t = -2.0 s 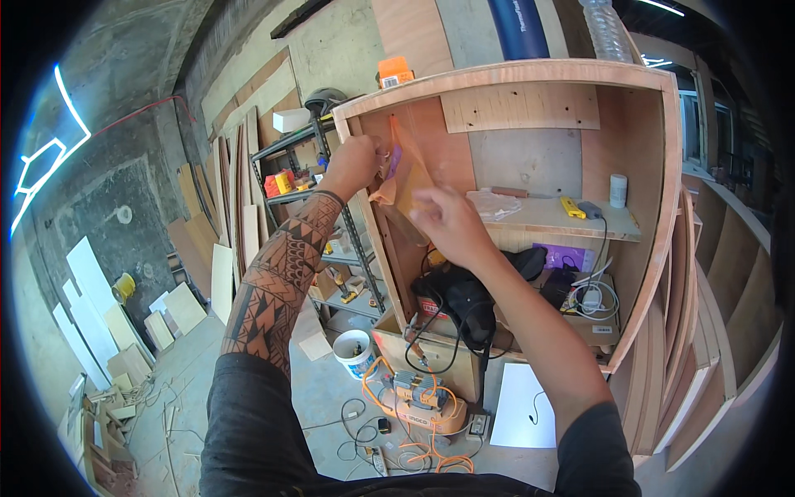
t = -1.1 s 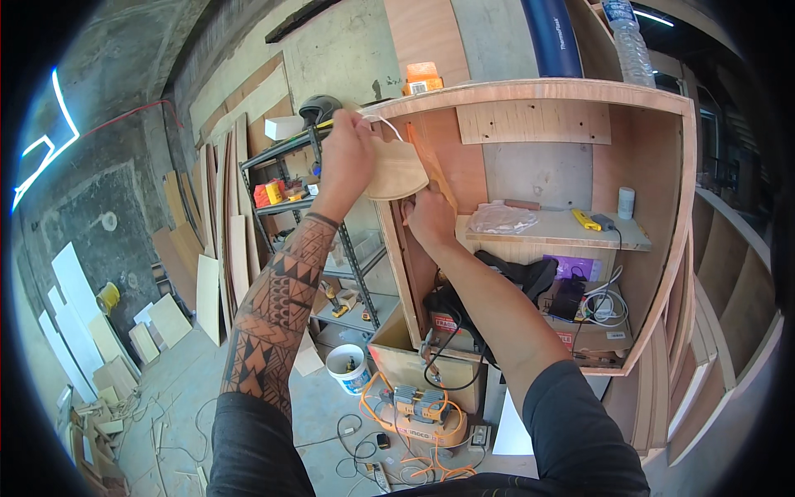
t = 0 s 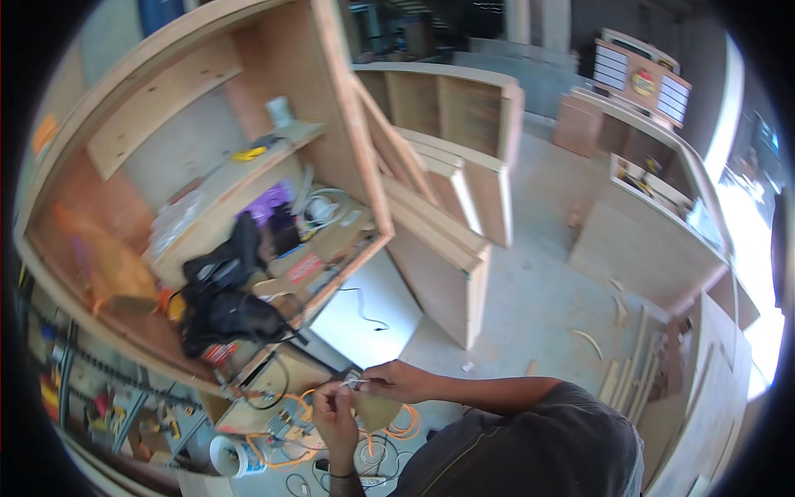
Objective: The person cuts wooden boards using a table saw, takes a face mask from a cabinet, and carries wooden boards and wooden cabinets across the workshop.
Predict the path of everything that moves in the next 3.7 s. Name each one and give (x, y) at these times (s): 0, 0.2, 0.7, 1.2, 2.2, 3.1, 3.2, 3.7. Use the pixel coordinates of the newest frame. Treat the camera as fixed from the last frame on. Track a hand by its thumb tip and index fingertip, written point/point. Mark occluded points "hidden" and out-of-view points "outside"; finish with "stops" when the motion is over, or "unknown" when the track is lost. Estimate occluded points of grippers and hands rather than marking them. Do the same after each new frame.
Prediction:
beige face mask: (375, 404) (432, 400) (568, 348) (642, 343) (610, 240) (588, 168) (586, 167) (548, 132)
left hand: (342, 389)/(340, 388) (419, 389)/(418, 386) (548, 331)/(544, 327) (628, 335)/(624, 319) (613, 236)/(612, 228) (585, 160)/(582, 162) (581, 157)/(579, 158) (531, 114)/(532, 114)
right hand: (365, 393)/(359, 386) (436, 384)/(428, 378) (605, 337)/(597, 333) (668, 339)/(662, 332) (615, 228)/(614, 222) (600, 165)/(589, 175) (584, 158)/(575, 166) (560, 143)/(560, 148)

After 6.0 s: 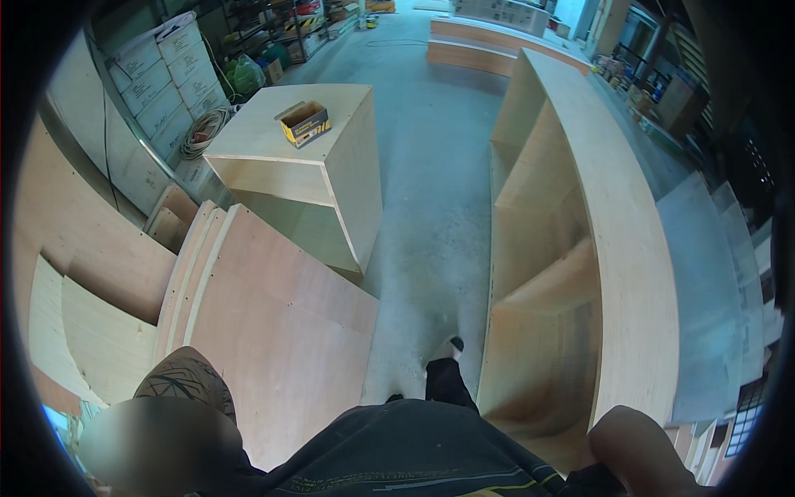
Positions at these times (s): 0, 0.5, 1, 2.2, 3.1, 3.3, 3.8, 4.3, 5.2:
small yellow cardboard box: (304, 124) (304, 124) (302, 129) (635, 227) hidden hidden hidden hidden hidden
small plywood cabinet: (304, 174) (304, 174) (304, 174) (304, 174) (312, 132) (318, 115) (364, 76) (417, 60) (438, 61)

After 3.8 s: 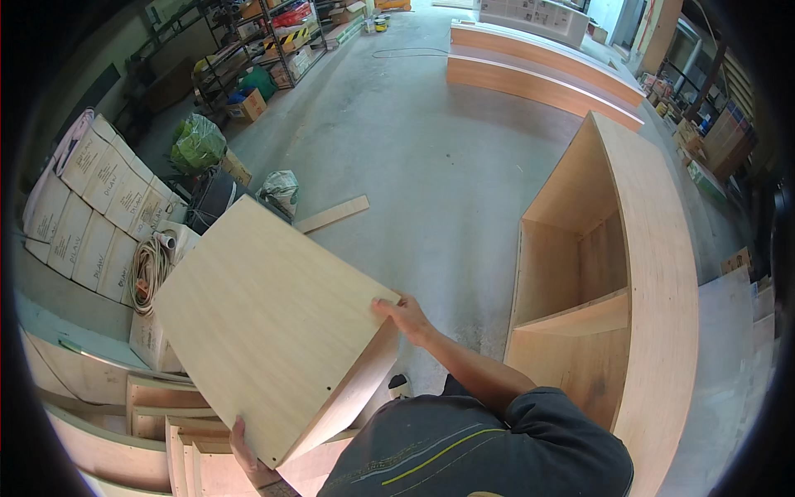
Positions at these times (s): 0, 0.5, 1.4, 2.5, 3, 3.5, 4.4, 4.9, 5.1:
small plywood cabinet: (280, 329) (366, 271) (440, 178) (463, 136) (589, 155) hidden hidden hidden hidden
left hand: (237, 418)/(248, 403) (324, 325)/(329, 318) (473, 188)/(470, 190) (437, 176)/(433, 176) (508, 268)/(511, 270) (526, 329)/(526, 330) (486, 476)/(485, 474) outside outside
right hand: (375, 300)/(371, 295) (465, 234)/(466, 239) (613, 202)/(628, 180) (612, 174)/(630, 166) (612, 165)/(619, 162) (685, 425)/(703, 408) unknown

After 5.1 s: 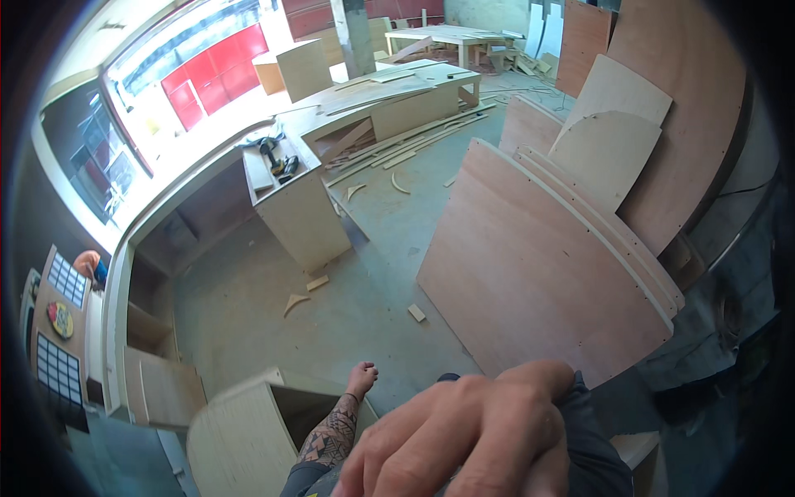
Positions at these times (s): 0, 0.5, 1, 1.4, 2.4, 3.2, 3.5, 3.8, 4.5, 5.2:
left hand: (378, 369)/(377, 366) (344, 330)/(346, 332) (346, 292)/(346, 296) (350, 212)/(349, 216) (411, 137)/(411, 141) (477, 103)/(477, 105) (485, 100)/(485, 104) (486, 96)/(485, 98) (499, 81)/(498, 84) (507, 76)/(507, 78)
right hand: outside (452, 136)/(392, 105) (376, 89)/(362, 88) (408, 174)/(415, 172) (470, 110)/(476, 113) (510, 146)/(510, 151) (541, 123)/(540, 125) (547, 89)/(547, 91) (536, 96)/(536, 100) (539, 74)/(539, 78)

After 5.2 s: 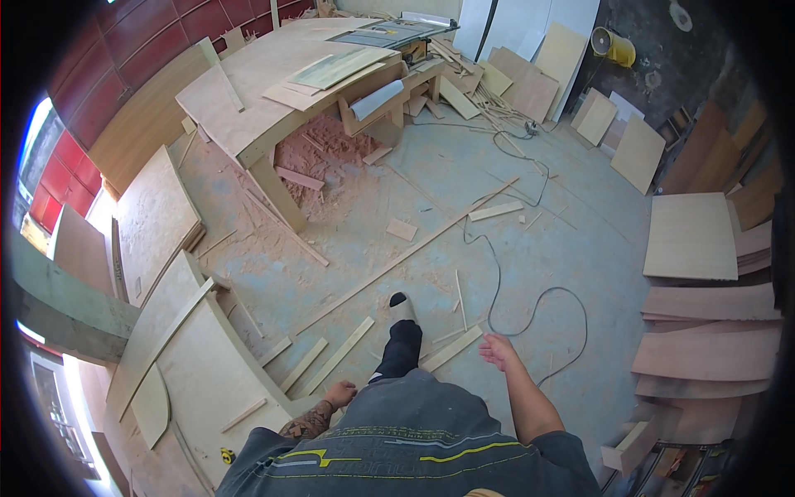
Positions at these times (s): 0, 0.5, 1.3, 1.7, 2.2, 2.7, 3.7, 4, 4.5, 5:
stack of plywood boards: (330, 73) (330, 73) (334, 66) (336, 70) (341, 86) (335, 103) (261, 273) (260, 377) outside outside
left hand: (356, 390)/(356, 388) (353, 224)/(353, 223) (298, 124)/(297, 131) (314, 126)/(313, 130) (311, 131)/(323, 136) (316, 131)/(322, 141) (338, 326)/(338, 332) (376, 405)/(374, 404) outside outside
right hand: (484, 333)/(483, 337) (486, 280)/(486, 284) (377, 102)/(385, 115) (356, 82)/(365, 92) (383, 97)/(381, 106) (384, 99)/(380, 110) (303, 182)/(294, 203) (273, 259)/(271, 287) (245, 426)/(258, 442) outside

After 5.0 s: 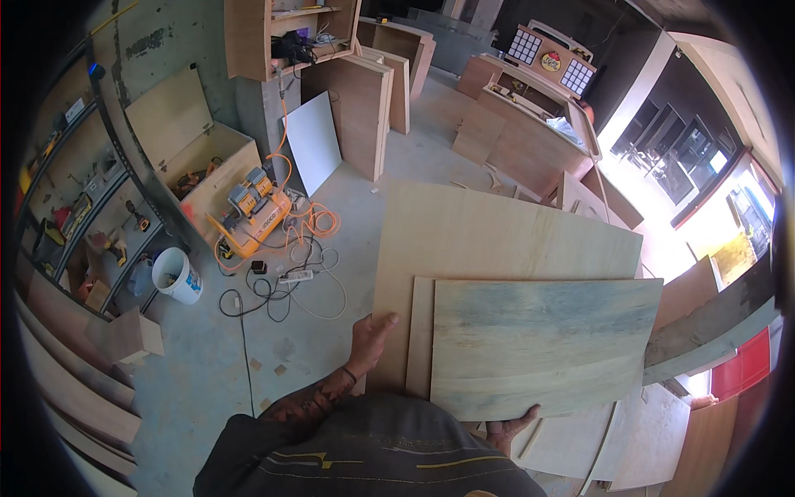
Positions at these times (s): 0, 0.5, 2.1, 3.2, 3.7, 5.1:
stack of plywood boards: (515, 311) (523, 233) (485, 77) (446, 51) (433, 45) (414, 36)
left hand: (393, 317)/(395, 317) (448, 206)/(445, 209) (448, 71)/(446, 75) (421, 50)/(420, 54) (413, 42)/(412, 46) (401, 38)/(398, 40)
right hand: (542, 407)/(529, 383) (539, 320)/(529, 311) (509, 107)/(500, 111) (468, 65)/(462, 68) (453, 54)/(447, 56) (437, 41)/(438, 42)

